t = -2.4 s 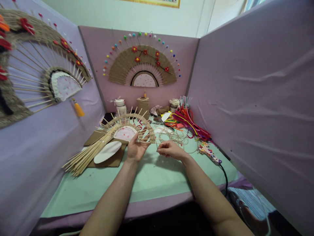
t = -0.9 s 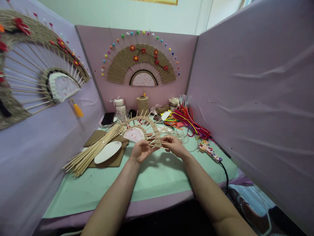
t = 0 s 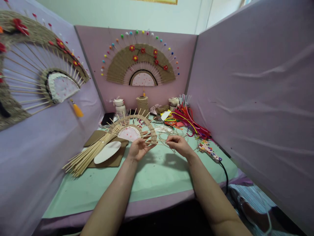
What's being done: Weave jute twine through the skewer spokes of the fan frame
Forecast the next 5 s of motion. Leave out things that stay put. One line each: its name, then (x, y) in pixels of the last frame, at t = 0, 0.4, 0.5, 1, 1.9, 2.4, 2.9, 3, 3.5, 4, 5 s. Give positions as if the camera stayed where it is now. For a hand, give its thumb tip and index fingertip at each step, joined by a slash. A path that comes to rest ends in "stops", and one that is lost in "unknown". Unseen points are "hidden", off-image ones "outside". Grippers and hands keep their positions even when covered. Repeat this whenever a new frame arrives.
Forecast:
skewer fan frame with woven jute band: (132, 127) (140, 128) (141, 128) (142, 129) (139, 129) (145, 131) (146, 131) (146, 131) (146, 131) (148, 133) (152, 136)
left hand: (146, 141)/(150, 133) (151, 145)/(156, 134) (152, 145)/(156, 134) (151, 143)/(157, 140) (150, 142)/(155, 138) (152, 145)/(159, 141) (152, 148)/(159, 143) (151, 148)/(158, 144) (150, 148)/(157, 144) (150, 150)/(156, 146) (149, 153)/(157, 147)
right hand: (167, 142)/(167, 143) (164, 139)/(164, 140) (164, 139)/(164, 140) (164, 139)/(166, 140) (170, 134)/(171, 136) (166, 136)/(167, 139) (167, 136)/(168, 139) (167, 136)/(169, 139) (175, 132)/(174, 133) (173, 133)/(173, 135) (171, 134)/(172, 134)

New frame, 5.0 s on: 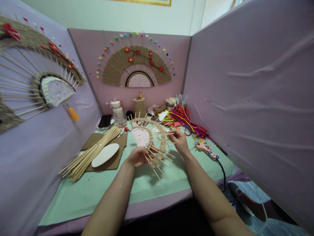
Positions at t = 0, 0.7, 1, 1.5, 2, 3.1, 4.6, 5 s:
left hand: (147, 154)/(155, 148) (146, 155)/(154, 152) (148, 147)/(157, 140) (143, 139)/(152, 138) (143, 140)/(152, 139) (138, 140)/(148, 143) (149, 143)/(148, 139) (150, 143)/(150, 139)
right hand: (168, 134)/(169, 134) (171, 133)/(171, 131) (171, 132)/(171, 132) (168, 138)/(169, 134) (169, 133)/(171, 136) (167, 137)/(169, 138) (168, 134)/(167, 134) (170, 132)/(173, 129)

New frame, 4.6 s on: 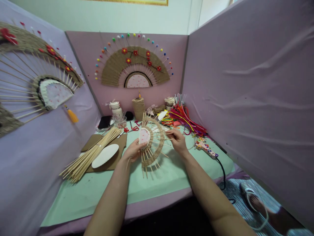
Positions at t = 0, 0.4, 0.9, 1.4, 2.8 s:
skewer fan frame with woven jute band: (151, 140) (152, 142) (148, 142) (148, 145) (160, 148)
left hand: (148, 143)/(147, 139) (149, 143)/(149, 139) (145, 142)/(143, 139) (143, 144)/(143, 141) (156, 149)/(156, 145)
right hand: (167, 134)/(166, 133) (169, 132)/(172, 128) (167, 135)/(167, 133) (167, 140)/(168, 142) (170, 133)/(170, 132)

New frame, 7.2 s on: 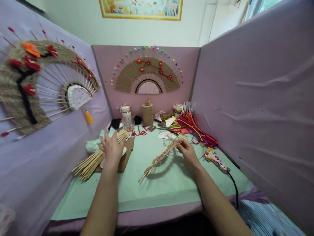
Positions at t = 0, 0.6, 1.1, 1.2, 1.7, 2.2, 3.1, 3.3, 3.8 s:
skewer fan frame with woven jute band: (162, 156) (166, 153) (161, 158) (162, 161) (156, 159) (149, 162) (149, 166) (149, 166) (153, 168)
loose jute twine strand: (174, 145) (182, 144) (182, 145) (182, 145) (180, 146) (176, 147) (177, 146) (177, 145) (181, 144)
left hand: (127, 138)/(121, 130) (160, 140)/(159, 137) (163, 147)/(162, 148) (161, 148)/(161, 148) (156, 147)/(158, 147) (151, 153)/(149, 150) unknown

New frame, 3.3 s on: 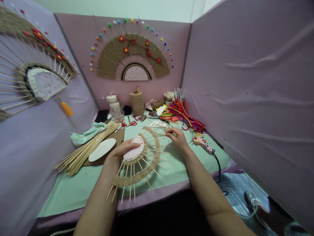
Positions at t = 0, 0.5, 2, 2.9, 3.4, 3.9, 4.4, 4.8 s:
skewer fan frame with woven jute band: (139, 156) (143, 157) (144, 163) (157, 167) (149, 173) (151, 175) (150, 176) (152, 179)
loose jute twine strand: (166, 133) (171, 131) (170, 131) (177, 133) (170, 129) (169, 129) (171, 130) (172, 130)
left hand: (141, 145)/(140, 144) (144, 147)/(144, 145) (145, 154)/(147, 150) (155, 133)/(156, 134) (153, 137)/(154, 137) (154, 141)/(156, 137) (155, 141)/(157, 138) (157, 143)/(158, 142)
right hand: (165, 133)/(167, 135) (163, 134)/(164, 136) (165, 133)/(166, 135) (157, 137)/(160, 137) (152, 128)/(155, 130) (158, 125)/(157, 126) (155, 127)/(156, 129) (150, 133)/(152, 134)

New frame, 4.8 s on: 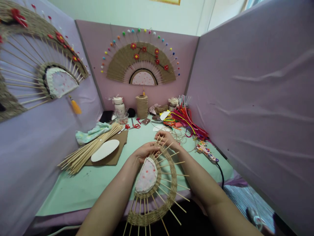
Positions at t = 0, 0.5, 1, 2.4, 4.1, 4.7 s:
loose jute twine strand: (177, 136) (177, 138) (178, 137) (168, 138) stops
left hand: (161, 148)/(162, 147) (162, 147)/(163, 145) (165, 151)/(164, 150) (158, 140)/(159, 145) unknown
right hand: (154, 137)/(156, 139) (154, 137)/(158, 138) (156, 138)/(161, 138) (165, 142)/(168, 142) (167, 134)/(165, 145) (166, 133)/(166, 132)

